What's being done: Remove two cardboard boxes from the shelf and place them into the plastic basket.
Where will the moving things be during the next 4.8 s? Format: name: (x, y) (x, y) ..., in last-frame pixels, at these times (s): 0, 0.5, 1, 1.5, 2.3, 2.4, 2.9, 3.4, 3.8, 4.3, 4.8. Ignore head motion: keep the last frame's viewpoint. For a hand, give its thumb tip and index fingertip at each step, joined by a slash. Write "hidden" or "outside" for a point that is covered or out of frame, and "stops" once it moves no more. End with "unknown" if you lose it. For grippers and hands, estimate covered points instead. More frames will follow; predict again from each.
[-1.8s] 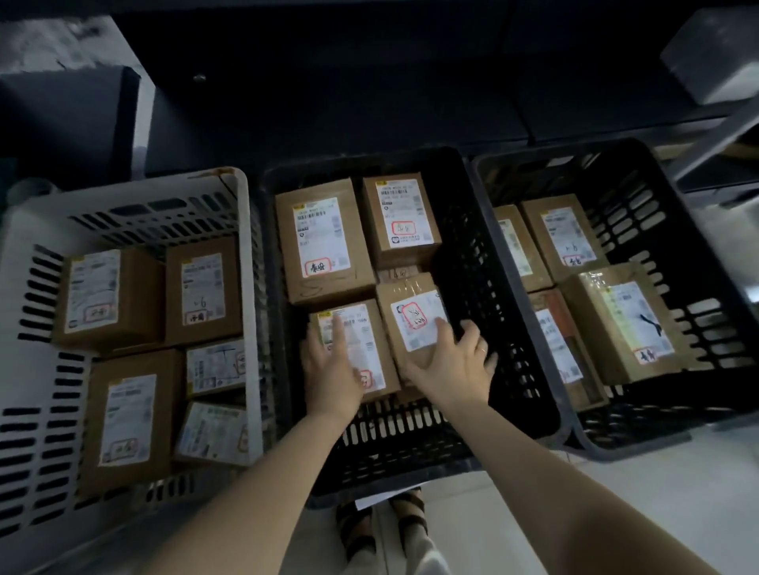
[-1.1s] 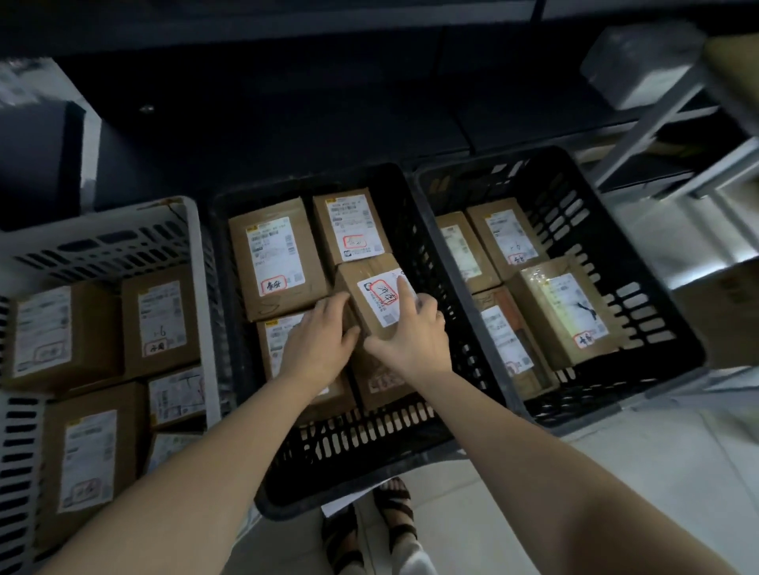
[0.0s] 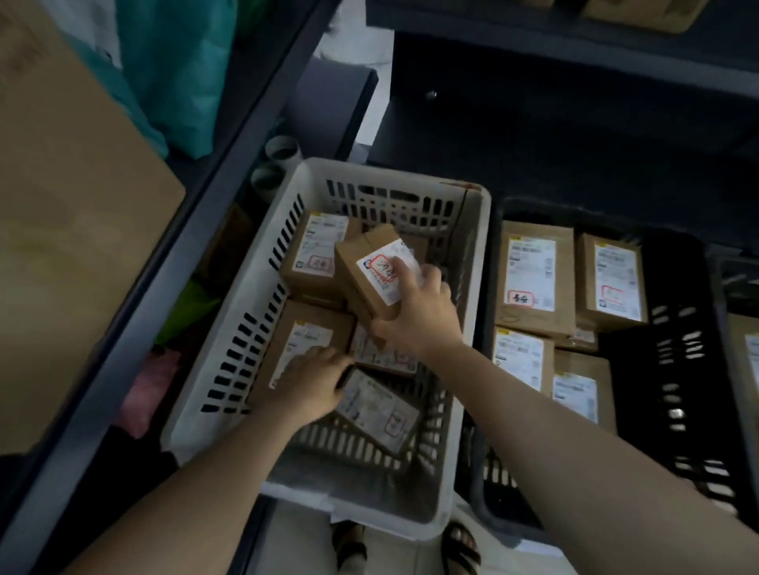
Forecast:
small cardboard box with red-circled label: (377, 272) (387, 298) (388, 305) (389, 304) (337, 316) (319, 315) (295, 316) (289, 318) stops
left hand: (348, 384)/(356, 353) (362, 408)/(399, 371) (361, 410)/(383, 361) (372, 413)/(378, 365) (294, 320)/(297, 308) (286, 319)/(289, 301) (276, 341)/(275, 307) (131, 406)/(129, 375) unknown
right hand: (372, 320)/(397, 257) (389, 342)/(398, 277) (382, 343)/(400, 280) (380, 340)/(401, 281) (313, 349)/(351, 294) (294, 333)/(338, 294) (312, 326)/(317, 311) (268, 322)/(260, 260) unknown

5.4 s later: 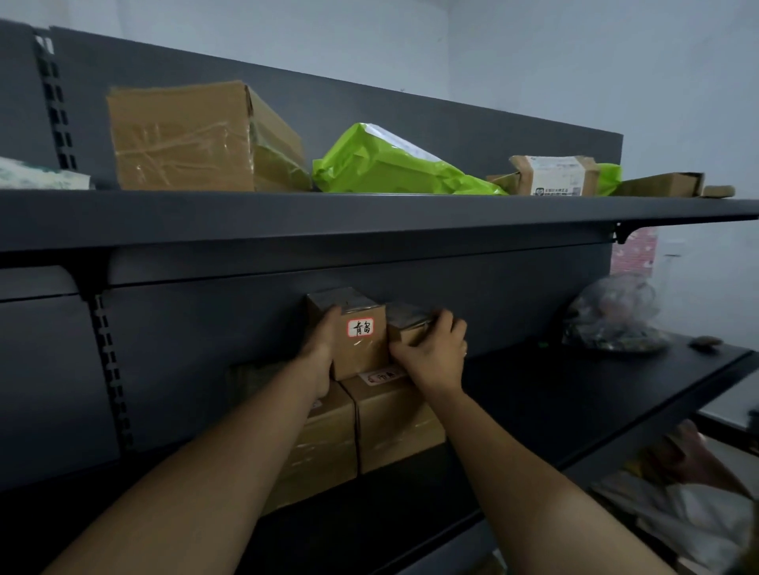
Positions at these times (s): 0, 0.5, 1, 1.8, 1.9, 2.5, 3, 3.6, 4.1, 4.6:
small cardboard box marked 1-7: (347, 332) (378, 346) outside hidden hidden hidden hidden hidden hidden hidden
small slim cardboard box with white label: (410, 324) (466, 350) outside hidden hidden hidden hidden hidden hidden hidden
left hand: (342, 301)/(357, 324) (386, 356)/(377, 337) outside unknown
right hand: (389, 340)/(434, 308) (432, 398)/(499, 355) outside unknown

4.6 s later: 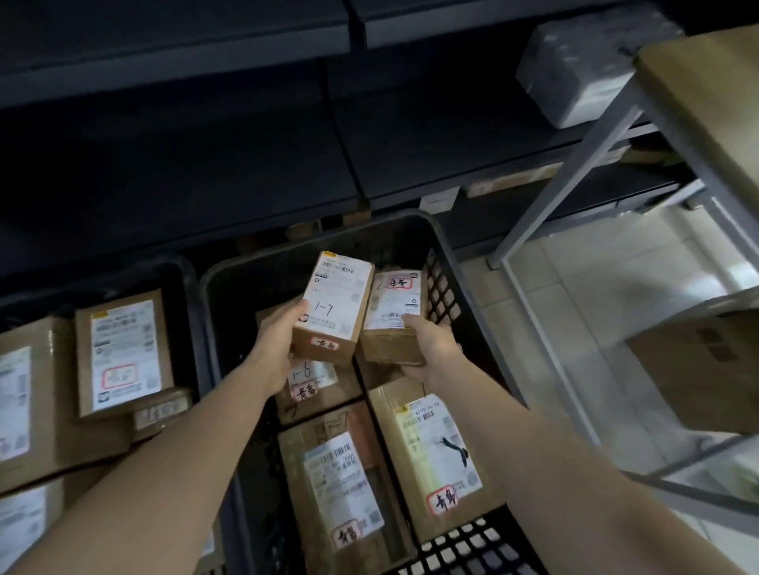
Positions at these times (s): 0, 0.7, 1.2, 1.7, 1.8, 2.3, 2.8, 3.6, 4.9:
small cardboard box marked 1-7: (333, 305) (371, 275) (389, 275) (396, 280) stops
small slim cardboard box with white label: (395, 313) (401, 325) (405, 334) (398, 341) (405, 346) stops
left hand: (306, 305)/(311, 300) (356, 297)/(344, 260) (369, 299)/(339, 253) (332, 333)/(331, 324) (311, 352)/(313, 343) unknown
right hand: (399, 313)/(422, 321) (370, 342)/(386, 355) (382, 331)/(415, 329) (406, 358)/(413, 331) (402, 369)/(406, 337) unknown

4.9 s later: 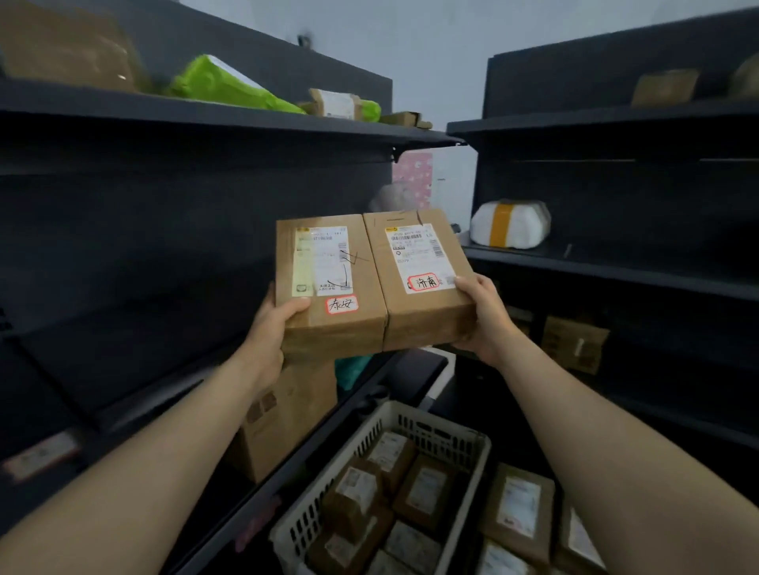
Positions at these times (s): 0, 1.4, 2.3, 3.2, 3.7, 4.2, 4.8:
cardboard box with glossy tape and green-tinted label: (330, 285) (486, 472) outside outside outside stops
large cardboard box with white label: (419, 275) (576, 517) outside outside outside (466, 461) (428, 471)
left hand: (310, 299)/(301, 277) (471, 477)/(461, 460) outside outside outside/(601, 565) (410, 468)/(410, 463) (400, 495)/(409, 469)
right hand: (453, 278)/(459, 275) (604, 530)/(618, 537) outside outside outside (485, 456)/(492, 465) (439, 490)/(447, 485)

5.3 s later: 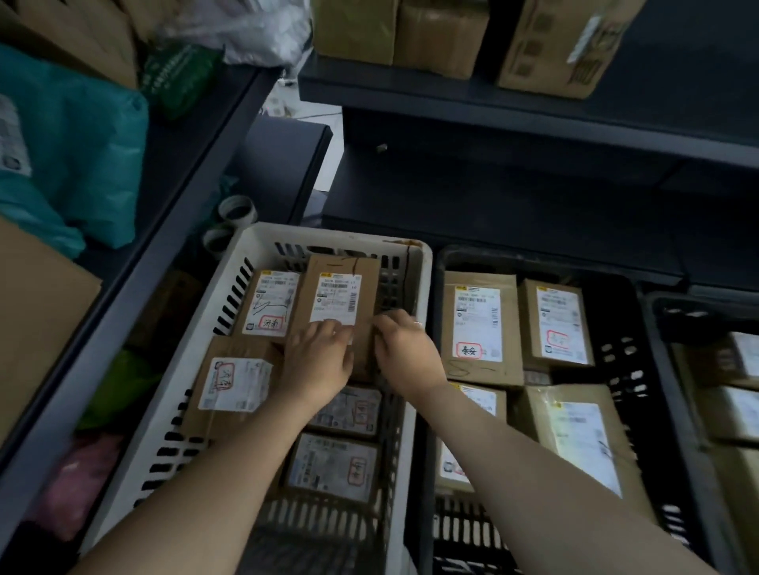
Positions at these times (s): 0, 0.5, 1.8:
cardboard box with glossy tape and green-tinted label: (585, 451) (576, 456) (566, 429)
large cardboard box with white label: (336, 308) (352, 322) (352, 322)
left hand: (351, 346)/(355, 319) (526, 459)/(517, 412) (551, 464)/(526, 407)
right hand: (382, 337)/(374, 329) (574, 462)/(601, 418) (570, 464)/(600, 407)

